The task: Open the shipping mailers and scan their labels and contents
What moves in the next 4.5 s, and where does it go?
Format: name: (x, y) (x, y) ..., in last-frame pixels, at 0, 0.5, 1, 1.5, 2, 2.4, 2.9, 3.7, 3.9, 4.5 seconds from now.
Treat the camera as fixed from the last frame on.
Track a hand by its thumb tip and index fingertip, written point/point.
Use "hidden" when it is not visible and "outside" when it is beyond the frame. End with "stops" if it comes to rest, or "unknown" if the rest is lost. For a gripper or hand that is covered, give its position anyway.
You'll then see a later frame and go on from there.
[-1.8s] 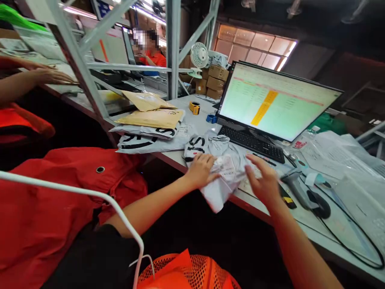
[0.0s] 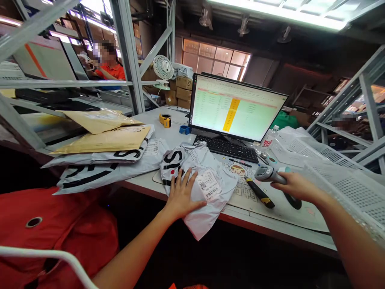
gray barcode scanner: (272, 176) (301, 148) (263, 178) hidden hidden hidden hidden hidden hidden (266, 183)
right hand: (271, 184)/(276, 184) (288, 149)/(289, 150) (258, 179)/(267, 179) (239, 153)/(241, 154) (228, 147)/(230, 145) (232, 150)/(232, 146) (242, 154)/(240, 150) (242, 158)/(241, 155) (240, 157)/(239, 151) (262, 173)/(269, 169)

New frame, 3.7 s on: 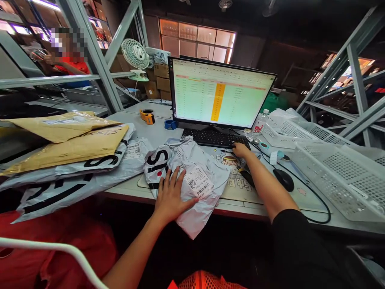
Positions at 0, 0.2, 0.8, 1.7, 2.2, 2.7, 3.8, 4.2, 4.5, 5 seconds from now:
white plastic mailer with black lettering: (189, 182) (189, 182) (189, 182) (189, 182) (189, 182) (189, 182) (189, 182) (189, 182) (189, 182) (200, 157)
gray barcode scanner: hidden hidden (259, 171) (242, 182) (260, 164) (259, 170) stops
yellow and black utility knife: (247, 177) (247, 177) (247, 177) (247, 177) (247, 177) (247, 177) (247, 177) (237, 183) (246, 182) (251, 182)
left hand: (195, 196)/(184, 171) (195, 196)/(184, 170) (196, 197)/(185, 171) (197, 198)/(185, 170) (196, 198)/(184, 171) (195, 197)/(184, 170) (196, 198)/(185, 170) (199, 208)/(189, 176) (180, 216)/(196, 201) (146, 139)/(150, 142)
right hand: (234, 148)/(232, 144) (231, 148)/(230, 141) (254, 162)/(261, 156) (246, 194)/(248, 197) (256, 170)/(264, 163) (251, 169)/(259, 160) (229, 148)/(229, 142) (239, 178)/(240, 168) (244, 174)/(245, 164) (246, 175)/(247, 166)

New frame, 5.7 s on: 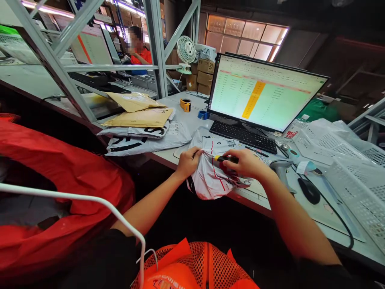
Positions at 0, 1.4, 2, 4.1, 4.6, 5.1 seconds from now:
white plastic mailer with black lettering: (214, 165) (204, 169) (207, 173) (270, 225) hidden hidden
yellow and black utility knife: (226, 161) (215, 161) (261, 173) stops
white and yellow beauty pouch: hidden hidden hidden (203, 141) (209, 154) (208, 158)
left hand: (202, 151)/(203, 154) (209, 143)/(210, 145) (191, 118)/(190, 122) (187, 130)/(182, 127) (198, 147)/(184, 142) (213, 168)/(214, 148)
right hand: (224, 162)/(223, 159) (209, 161)/(209, 150) (220, 199)/(216, 194) (310, 230)/(319, 214) unknown

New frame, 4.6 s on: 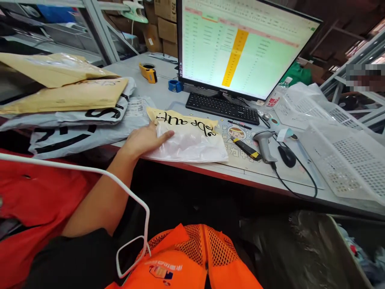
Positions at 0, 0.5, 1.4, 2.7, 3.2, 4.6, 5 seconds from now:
gray barcode scanner: (265, 145) (265, 145) hidden (260, 124) (251, 126) (260, 143) (260, 143)
white and yellow beauty pouch: (188, 136) (187, 141) (198, 160) (184, 137) (184, 137) (184, 137) (181, 140)
left hand: (172, 131)/(153, 126) (194, 153)/(192, 129) (148, 106)/(148, 109) (213, 153)/(211, 139) (213, 153)/(212, 140) (211, 150)/(211, 141) (205, 143)/(209, 142)

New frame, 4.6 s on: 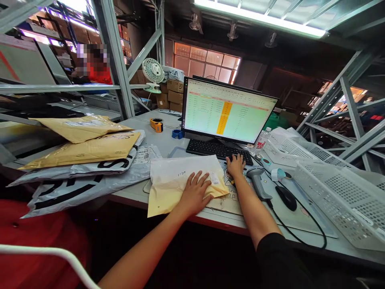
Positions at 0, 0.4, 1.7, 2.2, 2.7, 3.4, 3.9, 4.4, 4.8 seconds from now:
gray barcode scanner: (258, 182) (258, 182) (258, 182) (258, 182) (258, 182) (258, 180) (254, 174) (256, 172) (261, 181)
yellow padded envelope: (83, 128) (83, 128) (76, 129) (51, 114) (182, 181) (213, 196) (211, 198) (211, 198) (197, 194)
left hand: (212, 195)/(211, 185) (206, 188)/(209, 187) (95, 141)/(63, 134) (71, 116)/(67, 111) (150, 148)/(148, 146) (186, 179)/(185, 170) (186, 179)/(185, 169) (185, 179)/(184, 169) (173, 174)/(172, 167)
right hand: (227, 158)/(230, 157) (201, 175)/(203, 170) unknown

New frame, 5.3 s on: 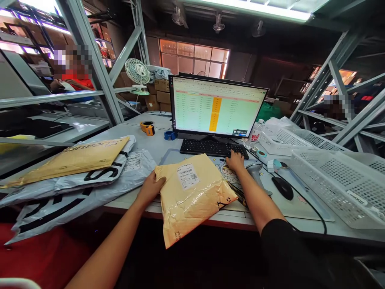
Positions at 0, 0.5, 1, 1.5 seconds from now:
yellow and black utility knife: (239, 195) (239, 195) (233, 189) (236, 193)
yellow padded envelope: (192, 194) (193, 193) (168, 153) (188, 164)
left hand: (166, 177)/(165, 171) (166, 177)/(165, 170) (144, 154)/(141, 148) (170, 175)/(171, 169)
right hand: (226, 156)/(232, 150) (223, 152)/(228, 147) (236, 196)/(234, 186) (235, 201)/(233, 189)

